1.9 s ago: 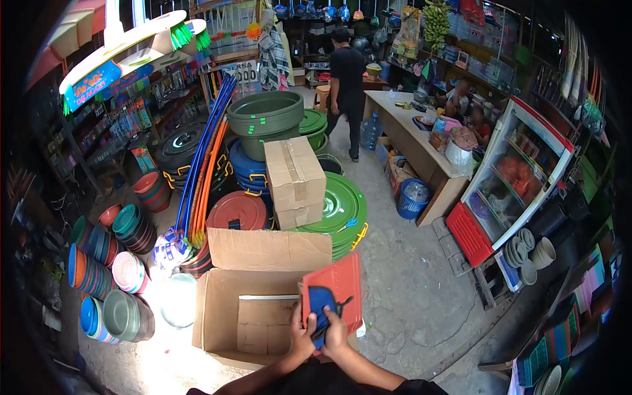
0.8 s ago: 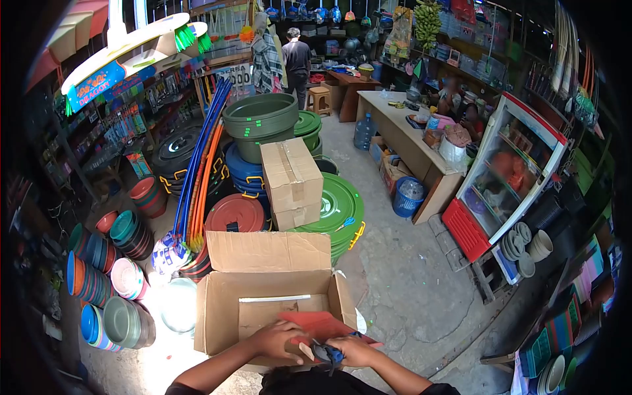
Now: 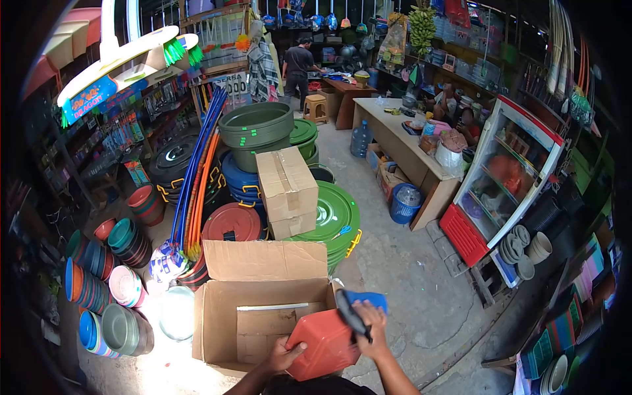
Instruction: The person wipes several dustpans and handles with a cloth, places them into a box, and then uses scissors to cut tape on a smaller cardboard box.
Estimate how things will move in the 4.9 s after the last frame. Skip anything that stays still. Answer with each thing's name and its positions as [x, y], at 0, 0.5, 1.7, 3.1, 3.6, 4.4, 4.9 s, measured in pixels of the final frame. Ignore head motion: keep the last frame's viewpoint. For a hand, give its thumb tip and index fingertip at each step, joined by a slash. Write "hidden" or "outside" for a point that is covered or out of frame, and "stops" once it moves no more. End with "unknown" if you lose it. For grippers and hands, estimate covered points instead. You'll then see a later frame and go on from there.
red plastic dustpan: [322, 345] [341, 315] [303, 306] [271, 343] [258, 349] [234, 351] [248, 342]
white dustpan handle: [273, 307] [273, 307] [273, 307] [273, 307] [273, 307] [249, 311] [286, 296]
blue and grey cloth: [359, 309] [316, 323] [321, 338] [311, 349] [280, 358] [287, 321] [293, 330]
left hand: [306, 346]/[309, 343] [299, 339]/[304, 336] [258, 309]/[280, 309] [232, 328]/[235, 326] [241, 355]/[242, 351] [228, 362]/[218, 356] [240, 351]/[231, 345]
right hand: [353, 333]/[350, 310] [318, 354]/[306, 325] [312, 361]/[314, 337] [303, 353]/[306, 347] [282, 357]/[281, 355] [277, 320]/[278, 315] [301, 318]/[302, 322]

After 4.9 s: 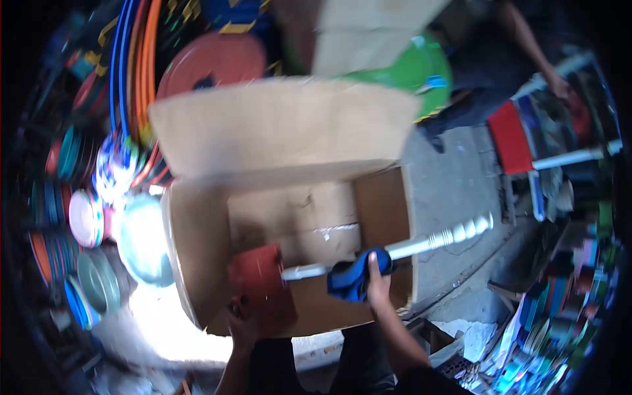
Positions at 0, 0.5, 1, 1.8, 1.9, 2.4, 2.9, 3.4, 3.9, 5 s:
red plastic dustpan: [263, 288] [408, 308] [455, 294] [435, 305] [428, 315] [453, 355] [386, 346] [543, 374] [282, 340] [244, 394]
blue and grey cloth: [355, 276] [509, 359] [544, 381] [553, 371] [561, 362] [573, 343] [556, 347] hidden [506, 344] [374, 386]
left hand: [253, 310]/[236, 299] [368, 339]/[363, 315] [424, 322]/[422, 295] [406, 324]/[405, 302] [402, 333]/[400, 312] [436, 385]/[412, 369] [368, 373]/[337, 356] outside [289, 363]/[253, 350] outside
right hand: [373, 254]/[367, 254] [534, 339]/[525, 328] [559, 365]/[561, 352] unknown

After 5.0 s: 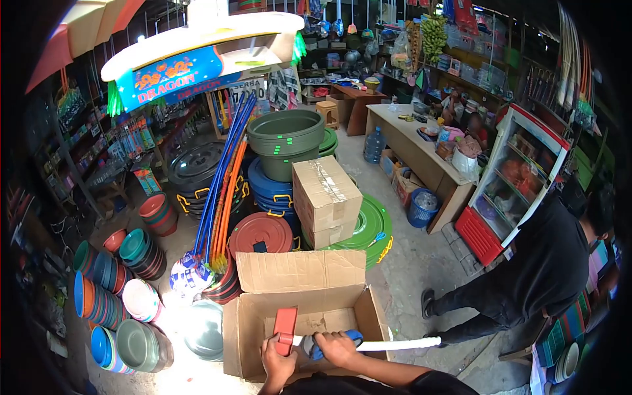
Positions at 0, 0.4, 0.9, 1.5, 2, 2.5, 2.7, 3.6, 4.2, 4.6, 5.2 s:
red plastic dustpan: [285, 330] [259, 318] [269, 339] [225, 391] outside outside outside hidden hidden hidden hidden
white dustpan handle: [367, 346] [348, 334] [363, 336] [297, 360] outside [115, 384] [99, 380] hidden hidden hidden hidden
blue and grey cloth: [331, 344] [404, 329] [448, 300] [350, 324] [175, 362] [78, 347] [68, 346] hidden hidden hidden hidden
left hand: [294, 353]/[279, 337] [270, 342]/[257, 327] [284, 354]/[270, 341] outside outside unknown
right hand: [324, 344]/[322, 340] [405, 336]/[400, 325] [446, 298]/[450, 296] [350, 319]/[347, 317] [164, 361]/[179, 358] [72, 344]/[77, 343] [64, 345]/[64, 342] unknown

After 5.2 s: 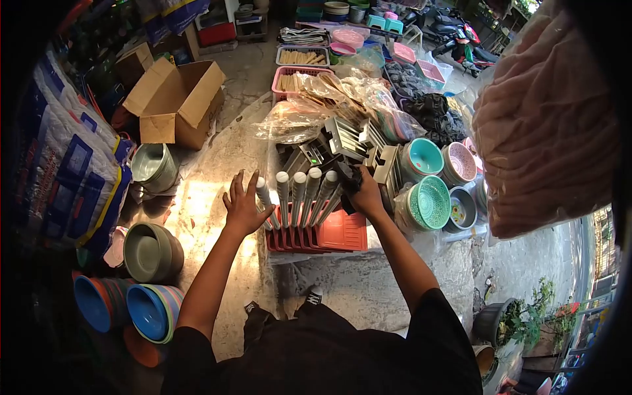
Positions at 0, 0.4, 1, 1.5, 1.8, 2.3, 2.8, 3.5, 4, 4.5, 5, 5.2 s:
blue and grey cloth: [348, 181] [346, 186] [319, 278] [255, 294] [274, 285] [216, 183] [193, 141] [232, 90] [250, 50] [231, 37] [219, 31] [203, 33]
left hand: [272, 209]/[255, 173] [274, 208]/[256, 171] [237, 269]/[215, 236] [168, 325]/[166, 320] [166, 308]/[167, 309] [135, 221]/[136, 222] [136, 189]/[137, 192] [165, 95]/[166, 97] [186, 75]/[185, 78] [202, 63]/[201, 64] [189, 43]/[187, 46] [186, 45]/[184, 48]
right hand: [344, 182]/[352, 170] [337, 189]/[348, 171] [311, 288]/[328, 274] [242, 296]/[248, 290] [259, 289]/[266, 286] [206, 176]/[211, 171] [183, 133]/[189, 129] [226, 82]/[234, 80] [244, 42]/[249, 43] [227, 31]/[229, 31] [215, 26]/[215, 27] [200, 28]/[198, 29]

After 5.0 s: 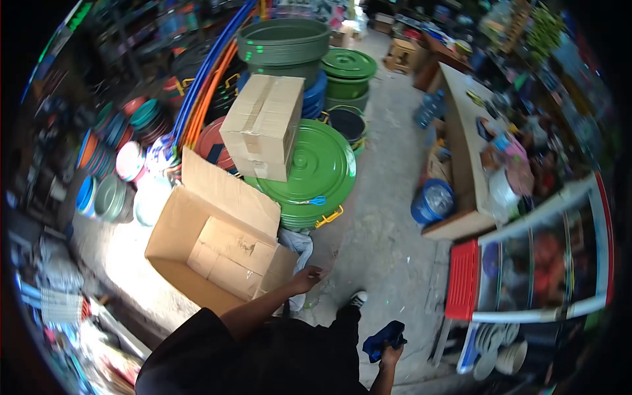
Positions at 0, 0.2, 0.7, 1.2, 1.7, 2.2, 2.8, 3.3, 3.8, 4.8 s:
blue and grey cloth: [383, 341] [407, 293] [360, 195] [330, 155] stops
blue-handled scissors: [311, 201] [311, 201] [311, 201] [311, 201] [323, 171] [321, 119] [248, 127] [248, 131] [248, 133] [273, 80]
left hand: [319, 279]/[320, 272] [307, 273]/[306, 265] [285, 257]/[279, 255] [285, 203]/[281, 201] [327, 175]/[312, 169] [317, 135]/[315, 138] [265, 133]/[246, 147] [265, 134]/[246, 144] [267, 135]/[248, 142] [265, 138]/[245, 146]
right hand: [383, 342]/[394, 334] [410, 292]/[416, 281] [364, 186]/[362, 174] [323, 196]/[316, 177] [329, 169]/[324, 166] [328, 113]/[324, 108] [257, 115]/[252, 117] [255, 119]/[249, 122] [254, 119]/[249, 124] [281, 69]/[275, 73]

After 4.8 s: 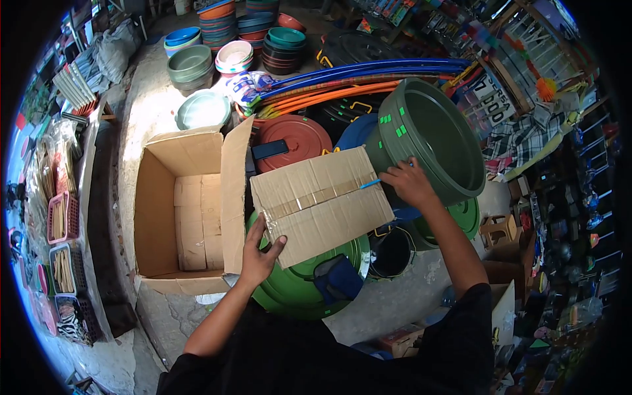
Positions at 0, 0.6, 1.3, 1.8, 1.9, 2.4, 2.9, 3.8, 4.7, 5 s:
blue-handled scissors: [372, 183] [390, 185] [392, 172] [385, 169] [382, 168] [384, 177] [390, 181] [385, 181] [320, 272] [262, 252]
left hand: [283, 239]/[263, 217] [317, 218]/[315, 179] [365, 192]/[369, 155] [372, 191]/[367, 158] [372, 191]/[369, 157] [367, 189]/[369, 154] [375, 194]/[374, 184] [378, 192]/[371, 189] [302, 219]/[290, 210] [292, 228]/[288, 216]
right hand: [393, 182]/[384, 178] [395, 200]/[394, 200] [395, 187]/[391, 186] [389, 185]/[386, 187] [385, 184]/[382, 183] [390, 190]/[386, 191] [398, 195]/[393, 193] [394, 195]/[387, 193] [310, 296]/[315, 285] [262, 270]/[269, 265]

